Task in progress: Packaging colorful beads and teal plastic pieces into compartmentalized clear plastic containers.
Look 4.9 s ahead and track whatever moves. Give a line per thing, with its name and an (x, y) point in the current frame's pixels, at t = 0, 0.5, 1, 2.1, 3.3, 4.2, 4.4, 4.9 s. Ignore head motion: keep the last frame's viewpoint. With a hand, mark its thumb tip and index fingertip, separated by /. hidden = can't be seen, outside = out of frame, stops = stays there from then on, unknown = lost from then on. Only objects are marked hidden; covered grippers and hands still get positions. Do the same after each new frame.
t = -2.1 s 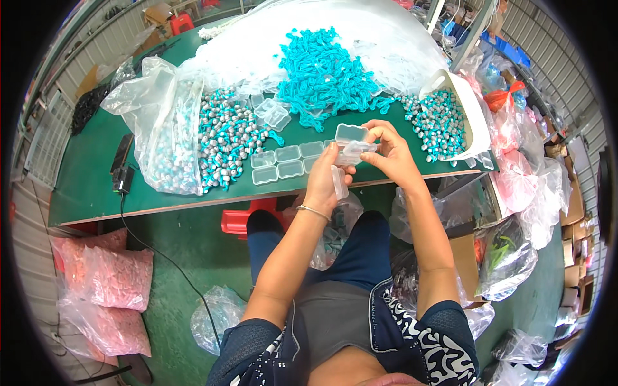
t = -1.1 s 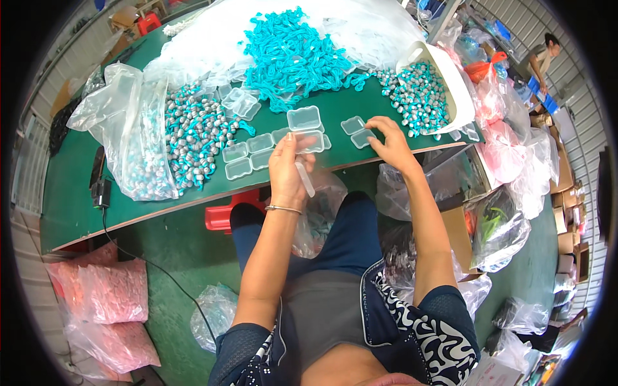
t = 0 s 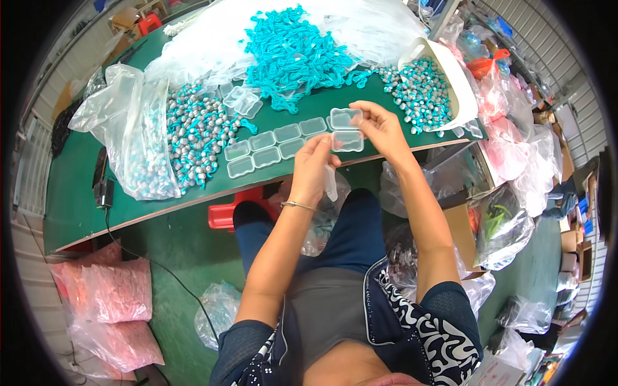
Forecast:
clear hinged plastic box: (347, 129) (370, 128) (369, 129) (353, 129) stops
clear hinged plastic box: (330, 182) (330, 189) (331, 193) (367, 156) (388, 124) stops
left hand: (327, 137)/(334, 136) (334, 146)/(340, 144) (335, 149)/(342, 148) (355, 157)/(356, 151) (337, 179)/(339, 174) (248, 127)/(254, 124) (254, 125)/(257, 121) (265, 101)/(264, 98)
right hand: (356, 120)/(351, 107) (377, 114)/(374, 107) (380, 141)/(377, 127) (375, 143)/(371, 137) (398, 128)/(397, 119) (297, 110)/(299, 97) (291, 112)/(297, 99) (288, 103)/(291, 102)

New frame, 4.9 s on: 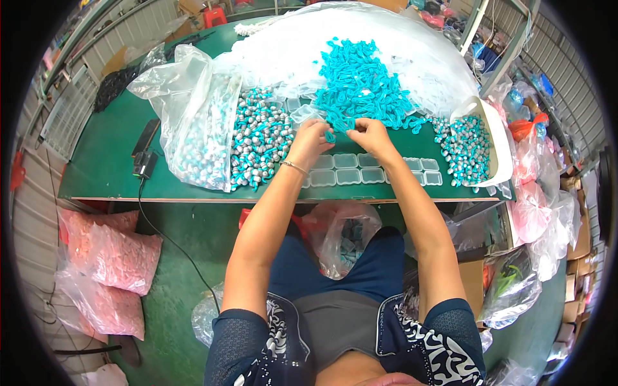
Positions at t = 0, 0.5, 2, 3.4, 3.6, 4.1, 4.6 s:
teal plastic piece: (350, 125) (315, 139) hidden (289, 178) stops
teal plastic piece: hidden hidden hidden (350, 150) (345, 169) stops
teal plastic piece: (329, 137) (281, 147) (293, 172) (320, 166) (316, 164) (319, 165) (343, 182)
left hand: (330, 126)/(328, 122) (278, 133)/(279, 131) (304, 170)/(302, 151) (326, 167)/(324, 148) (322, 165)/(320, 146) (323, 167)/(323, 148) (333, 149)/(347, 144)
right hand: (348, 133)/(351, 132) (314, 149)/(312, 138) (308, 167)/(306, 163) (353, 161)/(353, 154) (355, 170)/(355, 167) (351, 175)/(351, 170) (351, 178)/(343, 171)

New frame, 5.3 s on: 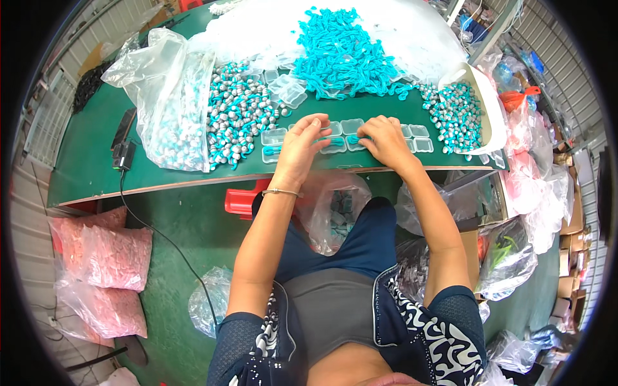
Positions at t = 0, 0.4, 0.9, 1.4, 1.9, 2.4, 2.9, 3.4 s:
teal plastic piece: hidden hidden hidden hidden (343, 84) (375, 118) (383, 138) (377, 139)
small bunch of teal plastic pieces: hidden hidden hidden (335, 81) (331, 84) (356, 125) (357, 129) (359, 131)
left hand: (316, 120)/(325, 117) (317, 121)/(323, 117) (308, 123)/(314, 119) (323, 120)/(329, 116) (323, 116)/(320, 107) (354, 120)/(354, 112) (355, 123)/(355, 117) (358, 128)/(359, 121)
right hand: (362, 141)/(362, 135) (355, 121)/(353, 111) (319, 93)/(323, 79) (336, 89)/(336, 77) (339, 91)/(341, 79) (372, 127)/(375, 113) (383, 142)/(383, 136) (386, 139)/(385, 136)

